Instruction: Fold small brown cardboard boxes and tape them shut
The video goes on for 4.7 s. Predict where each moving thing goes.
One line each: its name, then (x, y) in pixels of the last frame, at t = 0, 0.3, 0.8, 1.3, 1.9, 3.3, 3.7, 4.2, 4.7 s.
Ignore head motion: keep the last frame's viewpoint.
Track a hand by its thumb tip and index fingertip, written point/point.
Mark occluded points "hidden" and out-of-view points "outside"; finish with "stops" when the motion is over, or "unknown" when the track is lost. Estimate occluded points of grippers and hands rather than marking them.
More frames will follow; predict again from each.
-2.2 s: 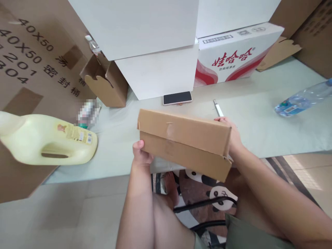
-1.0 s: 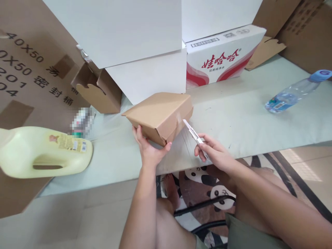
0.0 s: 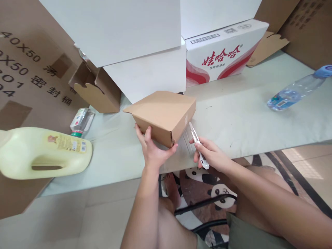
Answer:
small brown cardboard box with tape: (162, 116) (162, 116) (162, 116) (162, 115) (161, 116) (161, 116) (160, 116) (152, 113) (172, 120)
white utility knife: (199, 145) (198, 146) (197, 147) (196, 147) (194, 149) (192, 150) (191, 149) (215, 127) hidden
left hand: (178, 146)/(149, 126) (177, 146)/(149, 127) (177, 146)/(147, 127) (176, 146)/(145, 126) (176, 146)/(144, 126) (175, 146)/(144, 127) (172, 146)/(140, 126) (153, 140)/(122, 126) (152, 144)/(137, 123)
right hand: (191, 143)/(189, 144) (190, 144)/(189, 145) (190, 145)/(189, 146) (189, 147)/(188, 149) (188, 150)/(188, 151) (187, 155)/(186, 155) (187, 155)/(186, 155) (212, 130)/(208, 124) (199, 143)/(195, 130)

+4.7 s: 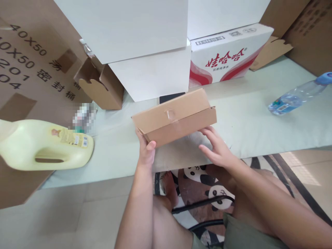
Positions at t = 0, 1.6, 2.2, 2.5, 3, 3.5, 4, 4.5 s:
small brown cardboard box with tape: (174, 119) hidden (164, 119) (171, 117) stops
white utility knife: hidden (212, 130) (216, 141) (206, 139) (205, 137) stops
right hand: (200, 142)/(197, 129) (208, 132)/(206, 128) (214, 130)/(211, 126) (203, 139)/(195, 137) (206, 136)/(198, 136) stops

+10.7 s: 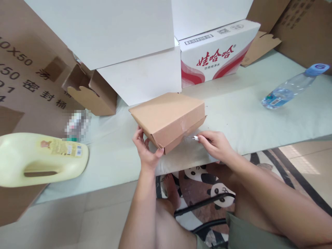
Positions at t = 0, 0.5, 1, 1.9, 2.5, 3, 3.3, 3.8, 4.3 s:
small brown cardboard box with tape: (168, 120) (168, 119) (168, 119) (169, 119) (168, 120) (148, 116) (137, 113) (154, 124) (167, 123)
white utility knife: (197, 138) (198, 139) (198, 139) (196, 141) (202, 132) (204, 131) (202, 132) (205, 130) (197, 138)
left hand: (164, 152)/(142, 131) (164, 151)/(142, 131) (164, 150)/(142, 131) (166, 150)/(143, 131) (157, 148)/(139, 131) unknown
right hand: (199, 137)/(198, 144) (198, 137)/(199, 144) (198, 137)/(199, 145) (197, 138)/(199, 146) (204, 131)/(202, 136) (201, 131)/(203, 134) (201, 131)/(202, 133) (207, 127)/(204, 129) (198, 138)/(195, 140)

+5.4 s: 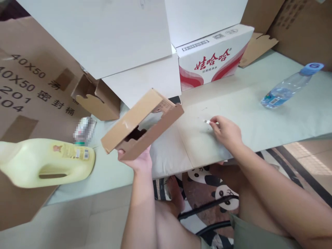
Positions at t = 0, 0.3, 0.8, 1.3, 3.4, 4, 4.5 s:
small brown cardboard box with tape: (144, 125) (148, 118) (181, 124) (173, 128) (171, 127) (261, 46) hidden
white utility knife: (211, 122) (217, 129) (225, 132) stops
left hand: (113, 148)/(129, 133) (132, 138)/(150, 133) (156, 137)/(150, 132) (142, 142)/(144, 136) (132, 150)/(138, 144) (146, 152)/(153, 134) (144, 143)/(154, 132)
right hand: (211, 123)/(209, 124) (202, 130)/(199, 126) (214, 138)/(200, 116) (194, 142)/(193, 134) (203, 127)/(201, 124) outside unknown

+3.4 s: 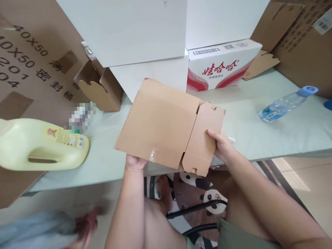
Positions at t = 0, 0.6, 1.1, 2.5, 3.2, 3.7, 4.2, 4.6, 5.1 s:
small brown cardboard box with tape: (171, 127) (267, 63) hidden (261, 68) stops
small brown cardboard box: (100, 87) (100, 87) (100, 87) (101, 111) (170, 141) (177, 144) (164, 126) (178, 123) (178, 128)
left hand: (134, 143)/(139, 138) (149, 147)/(156, 130) (147, 138)/(157, 129) (91, 156)/(91, 157) (131, 143)/(149, 135) (148, 138)/(141, 123) (142, 136)/(143, 135) (140, 140)/(156, 134) (164, 145)/(168, 137)
right hand: (206, 130)/(203, 127) outside unknown

